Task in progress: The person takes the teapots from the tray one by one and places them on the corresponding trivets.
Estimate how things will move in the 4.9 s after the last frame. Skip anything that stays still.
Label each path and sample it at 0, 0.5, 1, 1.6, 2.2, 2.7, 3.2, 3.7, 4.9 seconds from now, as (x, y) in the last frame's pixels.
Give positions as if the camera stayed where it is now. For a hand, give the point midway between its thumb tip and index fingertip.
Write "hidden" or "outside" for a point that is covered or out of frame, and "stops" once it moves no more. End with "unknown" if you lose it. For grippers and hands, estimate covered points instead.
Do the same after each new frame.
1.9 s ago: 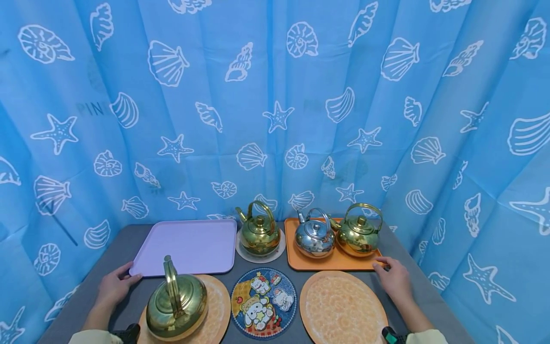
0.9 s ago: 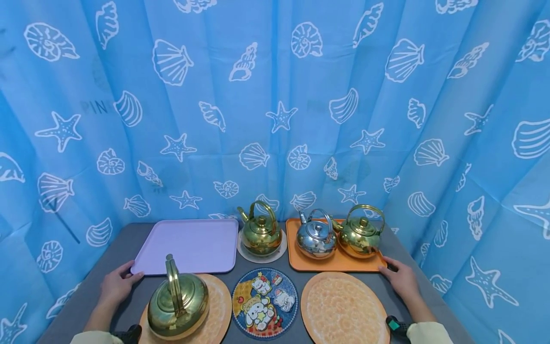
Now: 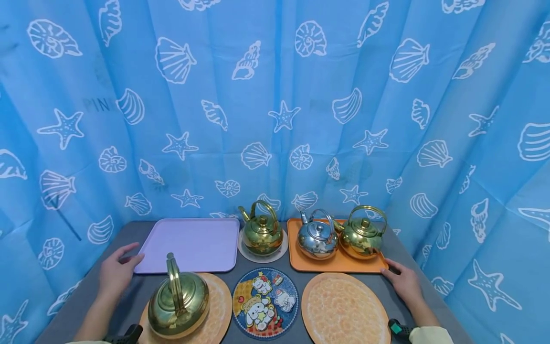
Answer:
left hand: (143, 249) (159, 232) (184, 231) (211, 237) (241, 245) (264, 250) (286, 249) (303, 245) (332, 237)

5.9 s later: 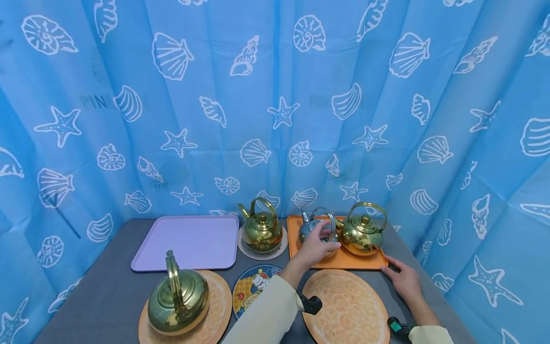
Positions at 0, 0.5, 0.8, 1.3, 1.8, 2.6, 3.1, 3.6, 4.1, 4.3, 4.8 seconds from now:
silver teapot: (318, 237) (320, 241) (323, 244) (320, 244) (317, 244) (312, 243) (308, 244) (306, 252) (301, 260) (298, 264) (292, 273)
left hand: (342, 231) (336, 229) (334, 227) (329, 225) (325, 223) (322, 224) (315, 224) (313, 231) (307, 238) (304, 242) (296, 248)

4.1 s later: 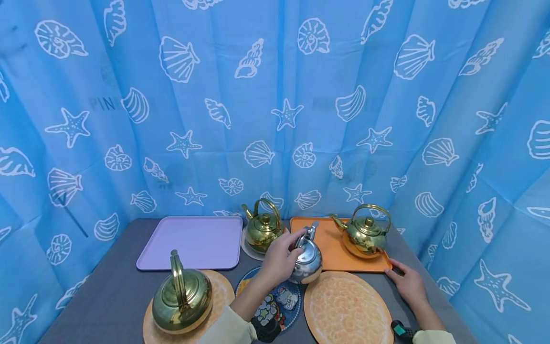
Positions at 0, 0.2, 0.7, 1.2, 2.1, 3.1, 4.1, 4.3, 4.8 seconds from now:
silver teapot: (304, 261) (301, 265) (295, 274) (286, 278) (273, 282) (270, 283) stops
left hand: (310, 239) (307, 243) (299, 249) (287, 253) (272, 255) (269, 257) (302, 271) (309, 276) (322, 283)

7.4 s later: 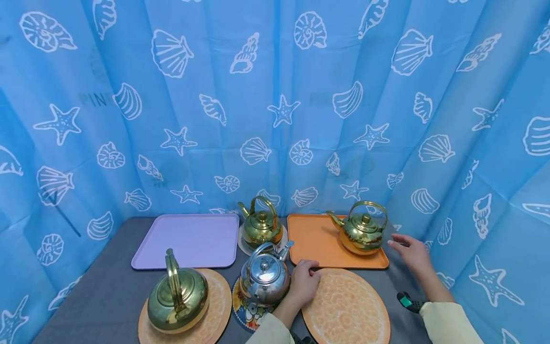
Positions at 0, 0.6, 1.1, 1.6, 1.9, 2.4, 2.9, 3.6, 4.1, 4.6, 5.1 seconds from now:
gold teapot: (363, 234) (362, 234) (362, 234) (363, 235) (364, 238) (364, 243) (366, 245) (368, 263) (369, 278) (367, 287) (363, 293)
right hand: (396, 238) (394, 212) (387, 209) (388, 214) (387, 217) (387, 221) (391, 224) (396, 240) (400, 256) (400, 271) (396, 280)

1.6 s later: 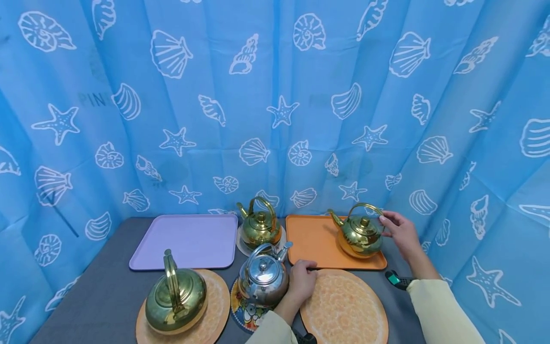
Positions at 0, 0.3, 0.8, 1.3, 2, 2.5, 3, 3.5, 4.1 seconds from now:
gold teapot: (361, 236) (362, 238) (363, 243) (364, 246) (366, 263) (367, 278) (364, 287) (361, 293) (355, 294)
right hand: (386, 214) (385, 218) (385, 222) (388, 224) (394, 241) (398, 257) (397, 272) (393, 281) (386, 281)

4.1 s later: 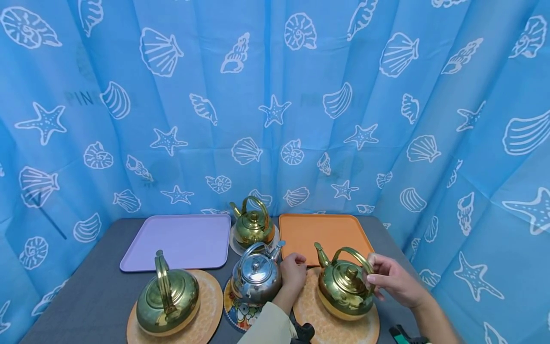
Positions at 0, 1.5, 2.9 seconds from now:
left hand: (310, 264) (319, 259) (296, 232)
right hand: (376, 277) (383, 247) (384, 241)

